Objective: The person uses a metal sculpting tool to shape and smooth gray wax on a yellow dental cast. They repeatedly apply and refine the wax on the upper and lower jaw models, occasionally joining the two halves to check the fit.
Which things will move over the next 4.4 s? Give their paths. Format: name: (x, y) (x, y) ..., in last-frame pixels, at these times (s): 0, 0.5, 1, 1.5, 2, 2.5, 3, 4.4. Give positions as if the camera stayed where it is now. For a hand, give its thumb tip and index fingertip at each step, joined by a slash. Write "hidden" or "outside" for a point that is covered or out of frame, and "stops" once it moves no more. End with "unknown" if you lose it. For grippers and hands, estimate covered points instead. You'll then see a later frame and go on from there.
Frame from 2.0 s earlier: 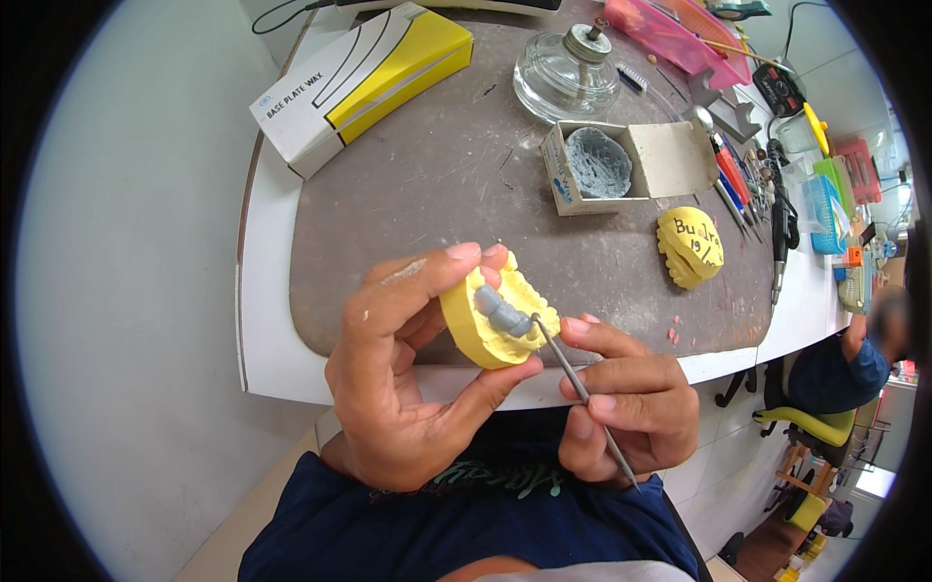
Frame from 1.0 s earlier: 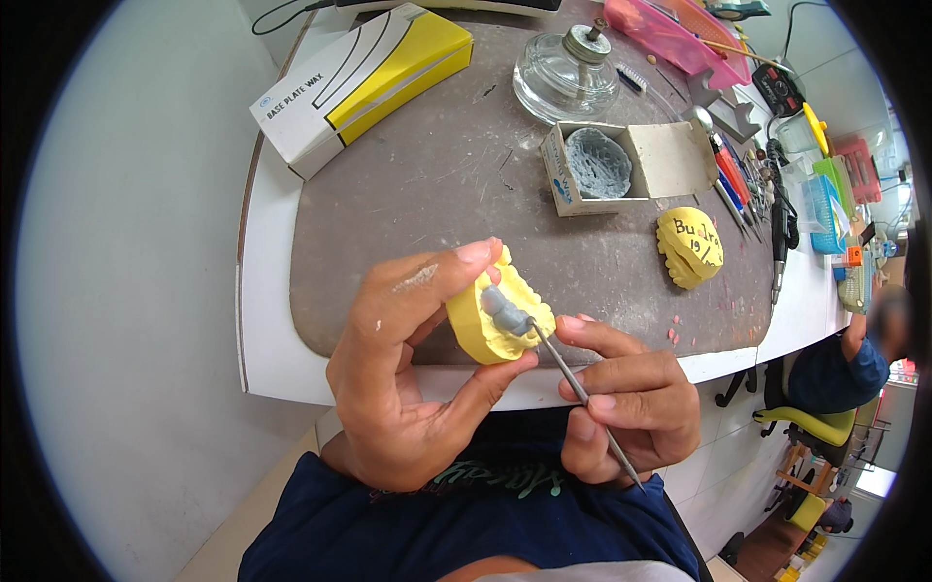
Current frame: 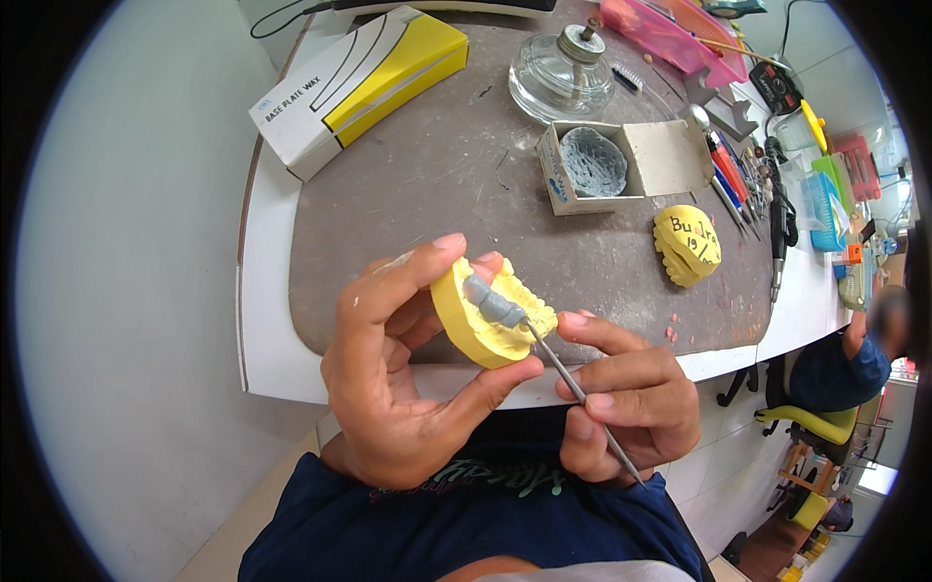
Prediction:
thin metal sculpting tool: (585, 403) (587, 400) (586, 396) (589, 397) (587, 395) (589, 397) (592, 400) (613, 336)

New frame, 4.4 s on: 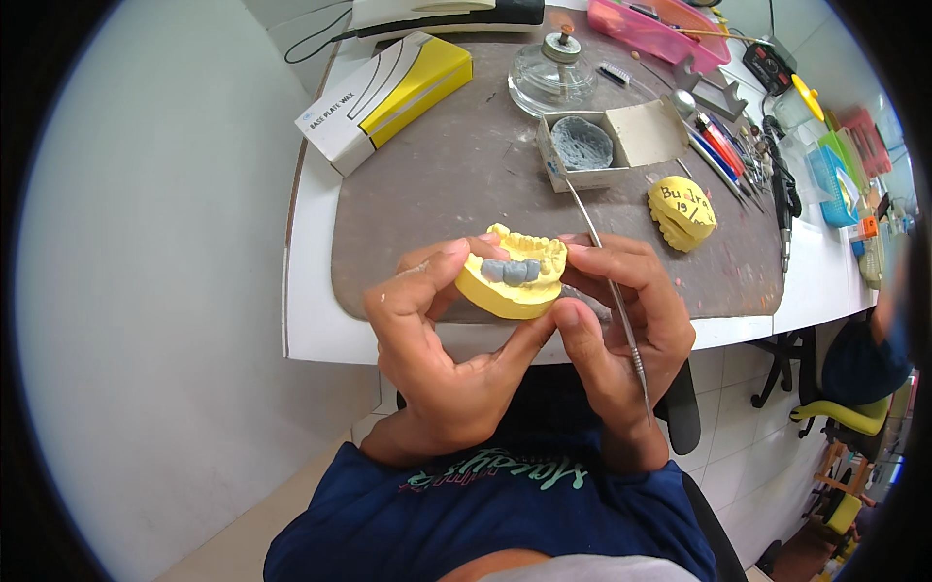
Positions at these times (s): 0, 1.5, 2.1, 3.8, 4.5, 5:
yellow lower jaw cast with gray wax: (511, 276) (520, 272) (507, 266) (496, 144) (513, 234) (577, 265)
yellow upper jaw cast with writing: (680, 212) (680, 212) (680, 212) (680, 212) (711, 190) (667, 239)
thin metal sculpting tool: (612, 287) (615, 290) (629, 296) (797, 202) (758, 219) (712, 235)
left hand: (565, 312)/(453, 246) (556, 301)/(464, 233) (499, 310)/(472, 174) (511, 187)/(485, 95) (515, 257)/(492, 169) (547, 299)/(568, 191)
right hand: (547, 305)/(577, 246) (544, 304)/(581, 254) (554, 311)/(601, 266) (736, 133)/(738, 121) (689, 238)/(716, 145) (659, 299)/(658, 170)

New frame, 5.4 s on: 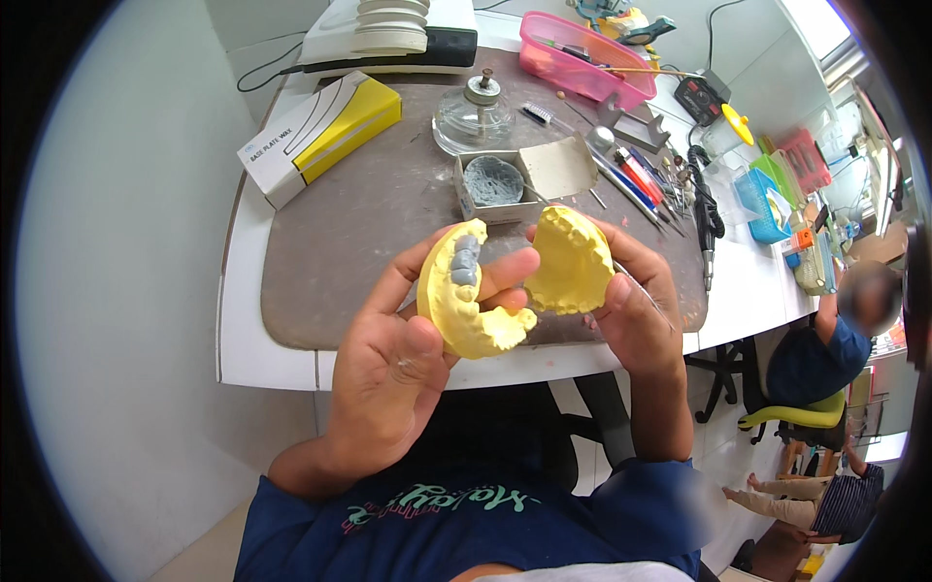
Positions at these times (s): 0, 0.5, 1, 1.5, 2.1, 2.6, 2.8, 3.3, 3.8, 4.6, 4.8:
yellow lower jaw cast with gray wax: (463, 294) (360, 254) (316, 254) stops
yellow upper jaw cast with writing: (569, 262) (574, 258) (534, 288) (544, 271) (525, 296) (495, 295) (502, 299) (502, 309) (497, 315) (490, 325) (512, 331)
thin metal sculpting tool: (623, 272) (662, 293) (587, 289) (689, 267) (615, 230) stops
silver craft knife: (623, 194) (623, 194) (623, 194) (623, 194) (623, 194) (653, 193) (683, 302) (590, 343) (602, 344) (628, 185) (615, 200)
left hand: (420, 324)/(466, 227) (330, 242)/(346, 203) (290, 222)/(301, 218) (514, 350)/(492, 275) (516, 332)/(527, 242) (504, 340)/(476, 225) (506, 346)/(485, 233) (497, 353)/(493, 241) unknown
right hand: (604, 284)/(558, 213) (623, 253)/(563, 216) (564, 290)/(552, 239) (652, 237)/(639, 218) (651, 208)/(655, 197) (677, 227)/(673, 207) (657, 274)/(672, 266) (545, 331)/(562, 315) (556, 322)/(575, 304) (656, 206)/(657, 172) (582, 352)/(560, 260)

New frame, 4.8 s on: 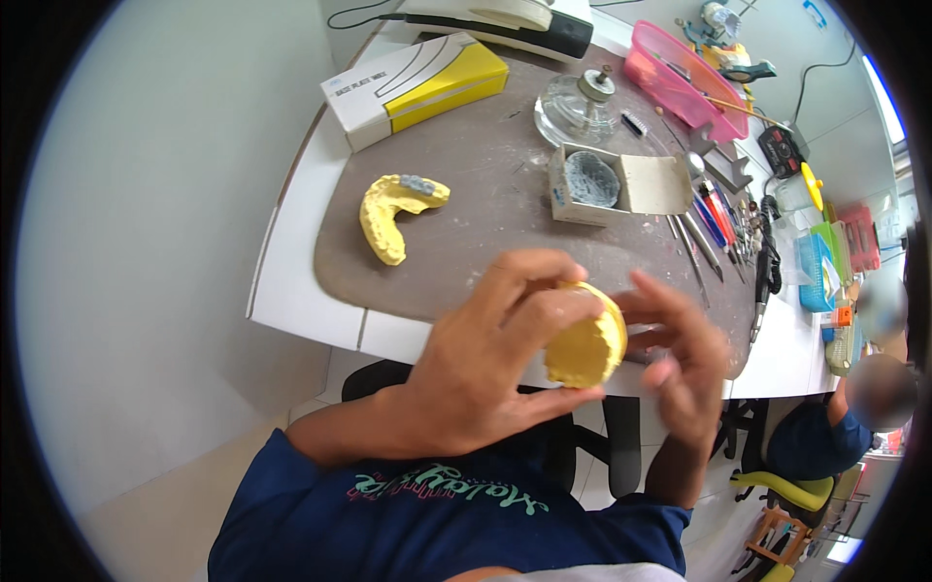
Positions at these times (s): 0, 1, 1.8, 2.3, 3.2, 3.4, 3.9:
yellow lower jaw cast with gray wax: (393, 210) (409, 233) (480, 237) (493, 261) (492, 271) (495, 274) (510, 276)
yellow upper jaw cast with writing: (585, 336) (605, 275) (556, 271) (557, 272) (553, 279) (552, 281) (564, 282)
left hand: (585, 386)/(601, 299) (401, 219)/(404, 195) (486, 298)/(465, 185) (490, 327)/(474, 209) (484, 330)/(482, 222) (484, 330)/(482, 222) (495, 328)/(504, 239)
right hand: (644, 372)/(637, 275) (584, 318)/(623, 221) (523, 339)/(588, 211) (523, 342)/(585, 212) unknown

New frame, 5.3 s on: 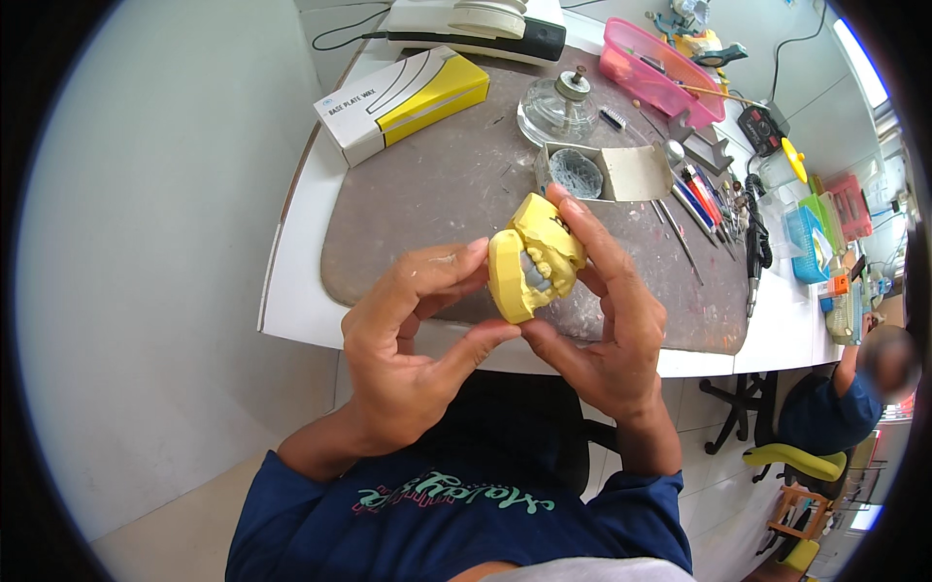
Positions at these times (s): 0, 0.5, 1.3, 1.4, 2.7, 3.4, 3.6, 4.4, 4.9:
yellow lower jaw cast with gray wax: (517, 279) (522, 287) (543, 259) (543, 267) (530, 267) stops
yellow upper jaw cast with writing: (550, 240) (549, 246) (548, 219) (549, 228) (522, 223) (515, 224) stops
silver craft knife: (693, 214) (693, 214) (693, 214) (693, 214) (602, 360) (601, 362) (597, 360) (593, 356) (599, 360)
left hand: (512, 339)/(483, 251) (516, 348)/(480, 247) (539, 298)/(582, 183) (540, 293)/(585, 196) (519, 277)/(578, 208) (515, 272)/(571, 212) (511, 269)/(570, 213) stops
right hand: (516, 319)/(566, 203) (526, 322)/(558, 205) (666, 237)/(689, 185) (712, 211)/(715, 196) (554, 324)/(585, 300) (542, 302)/(569, 311) (539, 301)/(566, 311) (553, 296)/(573, 304) (562, 303)/(578, 309)

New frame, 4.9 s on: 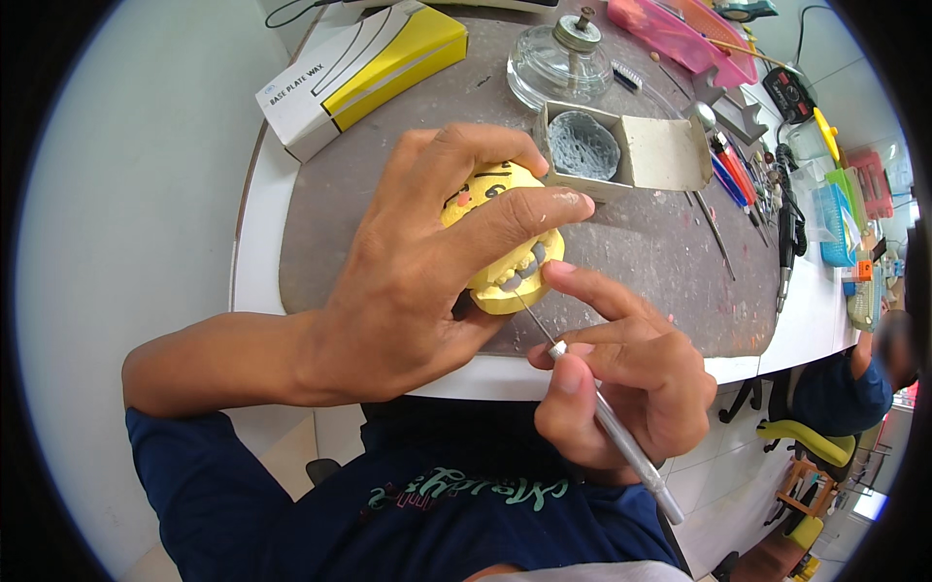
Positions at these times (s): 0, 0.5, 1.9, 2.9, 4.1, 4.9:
silver craft knife: (609, 416) (604, 411) (599, 407) (601, 412) (599, 409) (630, 344)
left hand: (507, 273)/(575, 208) (504, 272)/(577, 204) (503, 271)/(575, 203) (499, 270)/(573, 202) (502, 276)/(573, 204) (527, 292)/(566, 203)
right hand: (565, 346)/(586, 352) (539, 333)/(569, 350) (553, 333)/(579, 337) (558, 340)/(580, 342) (561, 337)/(578, 339) (499, 335)/(604, 238)

